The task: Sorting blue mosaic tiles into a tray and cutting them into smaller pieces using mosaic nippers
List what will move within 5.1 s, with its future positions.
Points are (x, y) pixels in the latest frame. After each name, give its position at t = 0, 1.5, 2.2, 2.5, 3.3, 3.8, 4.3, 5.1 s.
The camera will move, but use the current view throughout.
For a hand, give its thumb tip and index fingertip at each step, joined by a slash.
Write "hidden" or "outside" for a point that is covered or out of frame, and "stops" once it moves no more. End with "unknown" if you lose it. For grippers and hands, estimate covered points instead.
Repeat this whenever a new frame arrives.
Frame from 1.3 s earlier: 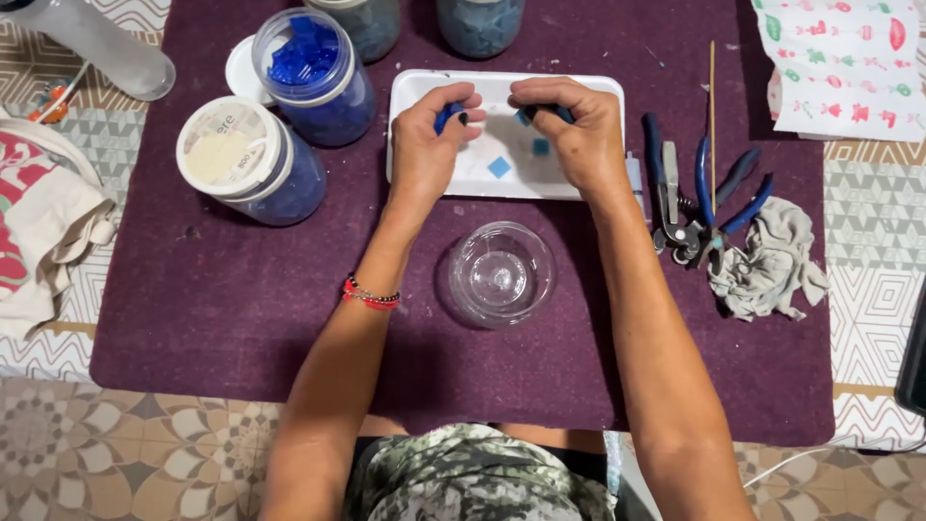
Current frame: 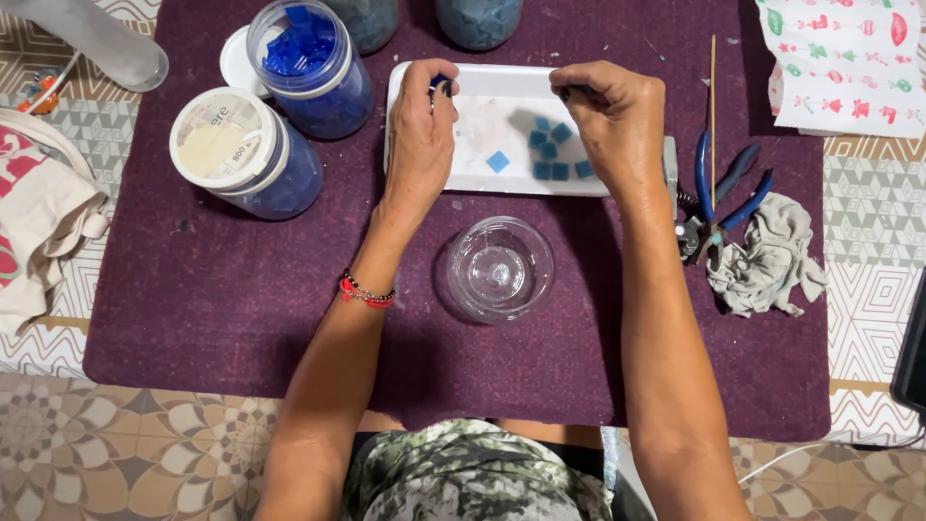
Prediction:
white jar lid with cream 800 g label: (221, 137) (221, 137) (221, 137) (221, 137) (221, 137) (221, 137) (218, 137) (167, 71)
handful of dark blue mosaic tiles: (441, 88) (465, 102) hidden hidden hidden hidden hidden (434, 152)
left hand: (437, 91)/(454, 78) (457, 116)/(452, 46) (438, 107)/(457, 36) (443, 106)/(447, 21) (470, 95)/(442, 13) (488, 115)/(476, 53) (264, 157)/(197, 128) (154, 134)/(153, 100)
right hand: (569, 88)/(550, 76) (485, 126)/(473, 85) (490, 112)/(486, 101) (503, 104)/(494, 72) (510, 104)/(497, 60) (484, 130)/(467, 93) (318, 175)/(265, 174) (247, 177)/(260, 174)

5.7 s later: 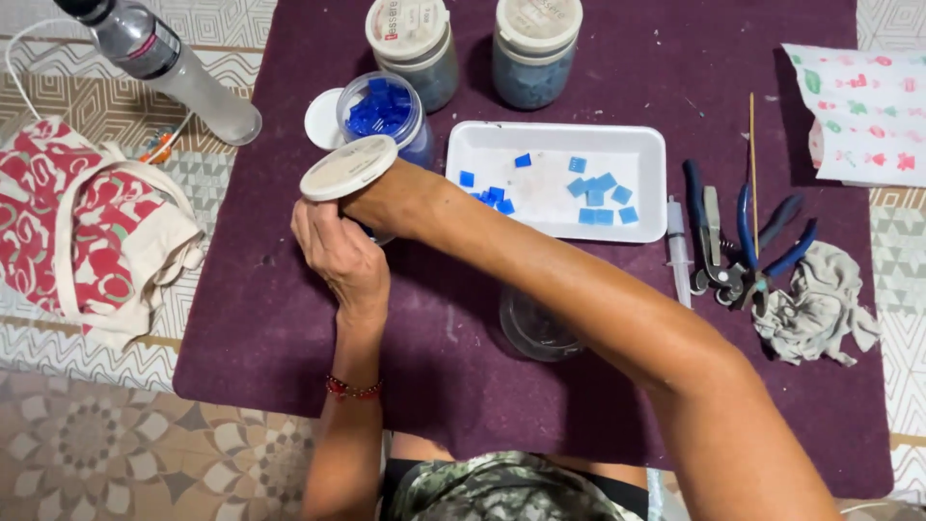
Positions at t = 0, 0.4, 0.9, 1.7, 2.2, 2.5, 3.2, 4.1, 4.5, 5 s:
white jar lid with cream 800 g label: (349, 166) (326, 178) (333, 169) (277, 132) (318, 185) stops
handful of medium blue mosaic tiles: hidden hidden hidden hidden (508, 147) (502, 141) (492, 148) (503, 171) stops
left hand: (328, 218)/(332, 190) (312, 217)/(332, 187) (331, 203)/(346, 172) (308, 145)/(317, 99) (501, 147)/(510, 126) (488, 146)/(493, 128) (459, 161)/(490, 127) (458, 160)/(494, 117) (453, 152)/(487, 119) (436, 50)/(386, 3)
right hand: (351, 214)/(344, 195) (324, 223)/(318, 210) (327, 208)/(325, 200) (319, 157)/(339, 150) (506, 160)/(499, 144) (501, 153)/(499, 127) (509, 145)/(495, 127) (530, 125)/(518, 100) (521, 129)/(509, 104) (515, 138)/(495, 127)

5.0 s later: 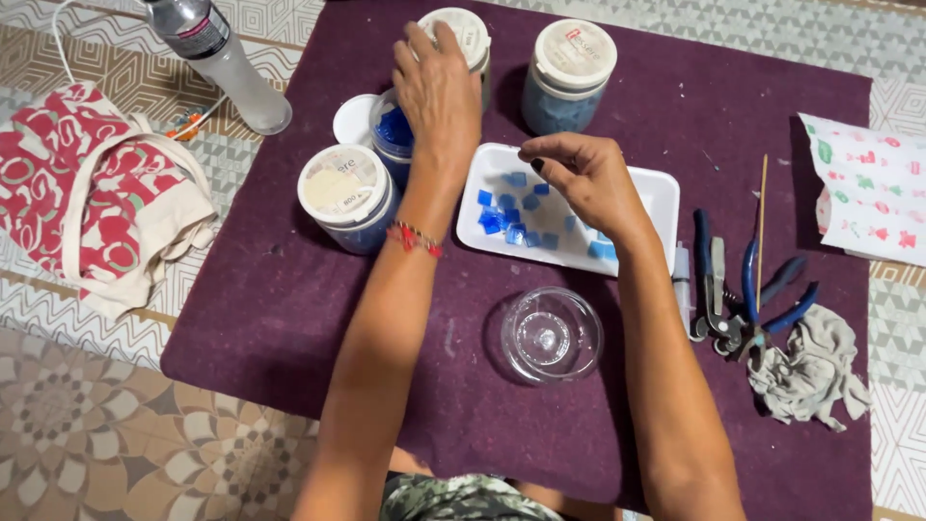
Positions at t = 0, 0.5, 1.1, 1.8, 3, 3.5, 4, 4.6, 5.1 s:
white jar lid with red logo: (454, 38) (467, 40) (482, 67) (487, 47) (473, 59) (482, 27) hidden hidden hidden
bunch of mixed blue mosaic tiles: hidden hidden hidden hidden hidden (564, 148) (576, 157) (575, 155) (581, 165)
left hand: (474, 72)/(434, 21) (495, 62)/(460, 39) (451, 103)/(466, 82) (485, 94)/(492, 82) (461, 119)/(473, 66) (523, 133)/(553, 94) (555, 157)/(565, 132) (563, 155)/(572, 124) (564, 160)/(577, 153)
right hand: (540, 165)/(523, 151) (537, 163)/(520, 150) (497, 127)/(466, 113) (458, 113)/(451, 103) (491, 104)/(466, 93) (566, 142)/(569, 120) (577, 167)/(558, 144) (583, 171)/(567, 139) (581, 176)/(571, 151)

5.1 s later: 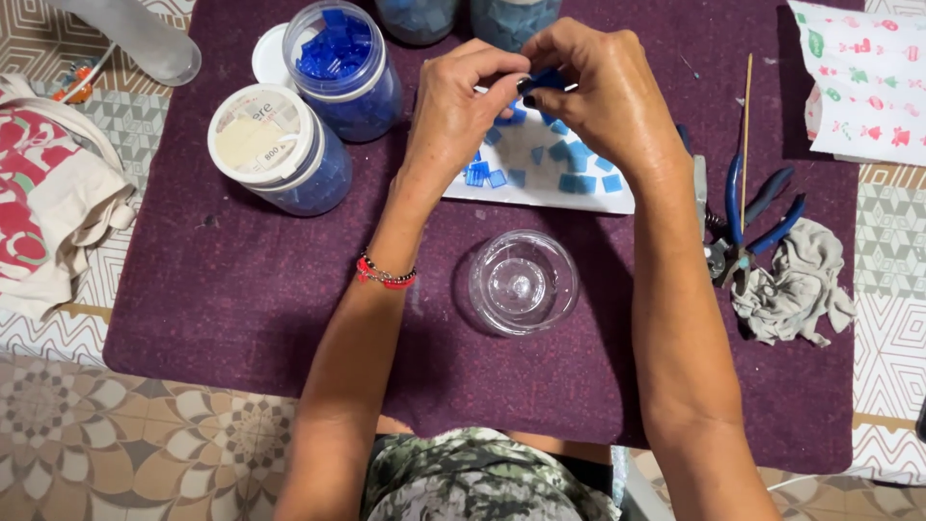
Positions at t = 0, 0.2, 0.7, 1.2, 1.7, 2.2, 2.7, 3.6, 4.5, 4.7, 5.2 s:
bunch of mixed blue mosaic tiles: (538, 82) (540, 81) (537, 90) (529, 95) (546, 136) (540, 143) (523, 142) (518, 153) (517, 130) (523, 132) (524, 136)
left hand: (519, 79)/(533, 69) (525, 77)/(536, 70) (514, 88)/(530, 79) (511, 90)/(525, 88) (500, 108)/(493, 115) (493, 185)/(498, 113) (513, 138)/(530, 125) (485, 114)/(513, 106) (495, 140)/(506, 127) (517, 139)/(519, 133) (513, 110)/(521, 102)
right hand: (539, 96)/(525, 65) (536, 96)/(526, 67) (533, 104)/(520, 77) (553, 103)/(515, 82) (586, 119)/(556, 118) (562, 191)/(573, 125) (548, 161)/(537, 137) (574, 157)/(545, 145) (529, 162)/(516, 127) (530, 151)/(509, 133) (546, 126)/(519, 118)

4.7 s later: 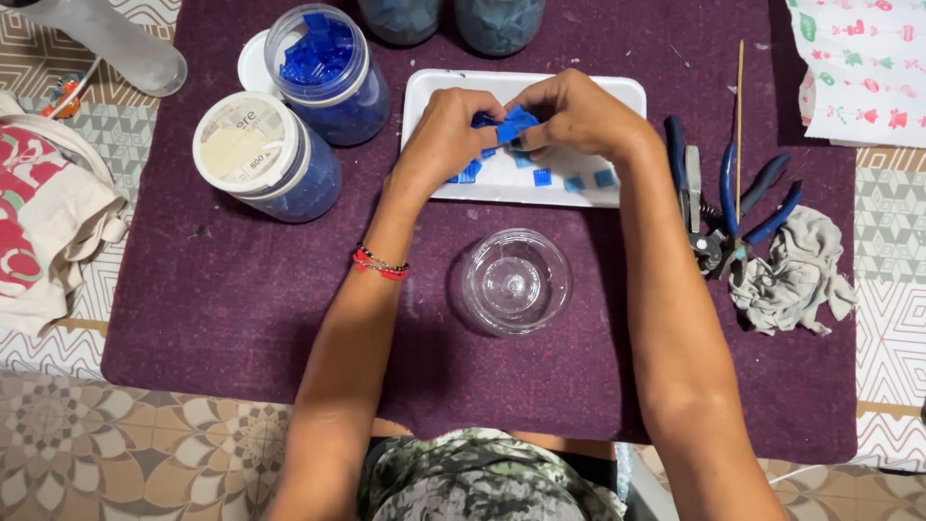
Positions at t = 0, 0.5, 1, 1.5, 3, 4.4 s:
bunch of mixed blue mosaic tiles: (511, 126) (511, 131) (511, 131) (499, 146) (510, 143) (507, 129)
left hand: (506, 134)/(507, 127) (499, 104)/(508, 96) (492, 107)/(513, 95) (473, 162)/(457, 115) (464, 111)/(474, 99) (477, 123)/(506, 109)
right hand: (518, 145)/(497, 128) (533, 120)/(505, 113) (544, 131)/(514, 117) (536, 173)/(518, 97) (584, 130)/(539, 110) (513, 150)/(510, 126)

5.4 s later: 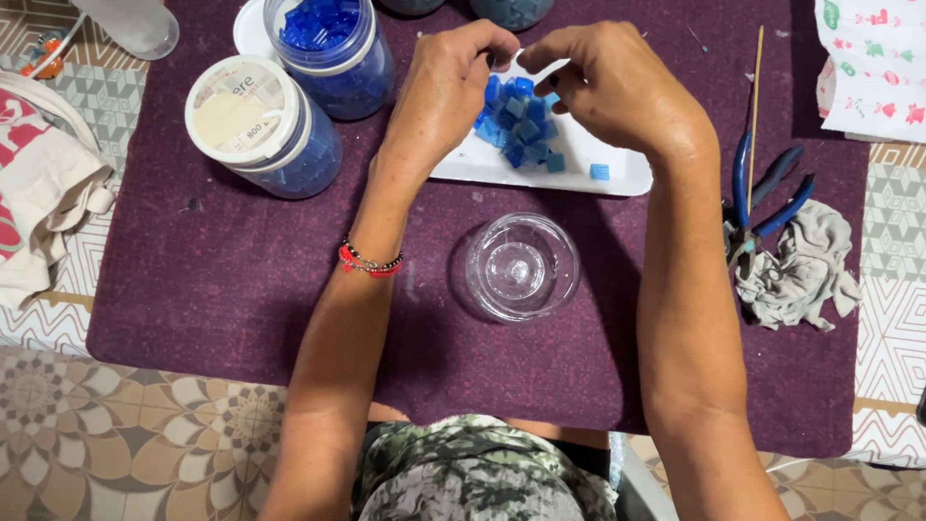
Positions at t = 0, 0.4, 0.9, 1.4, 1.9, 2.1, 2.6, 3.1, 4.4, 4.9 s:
bunch of mixed blue mosaic tiles: (517, 122) (523, 117) (519, 105) (522, 102) (520, 118) (520, 126) (523, 125) (528, 120) (525, 101) (527, 98)
left hand: (477, 60)/(517, 54) (512, 158)/(507, 66) (504, 106)/(517, 86) (509, 77)/(521, 49) (505, 88)/(508, 66) (507, 94)/(503, 62) (511, 148)/(500, 109) (514, 136)/(521, 100) (506, 171)/(515, 76) (497, 126)/(509, 75)
right hand: (581, 92)/(520, 70) (540, 178)/(536, 78) (532, 119)/(528, 101) (543, 89)/(519, 73) (584, 87)/(530, 73) (581, 89)/(535, 70) (543, 157)/(542, 115) (547, 144)/(546, 108) (550, 148)/(578, 103) (585, 88)/(580, 54)

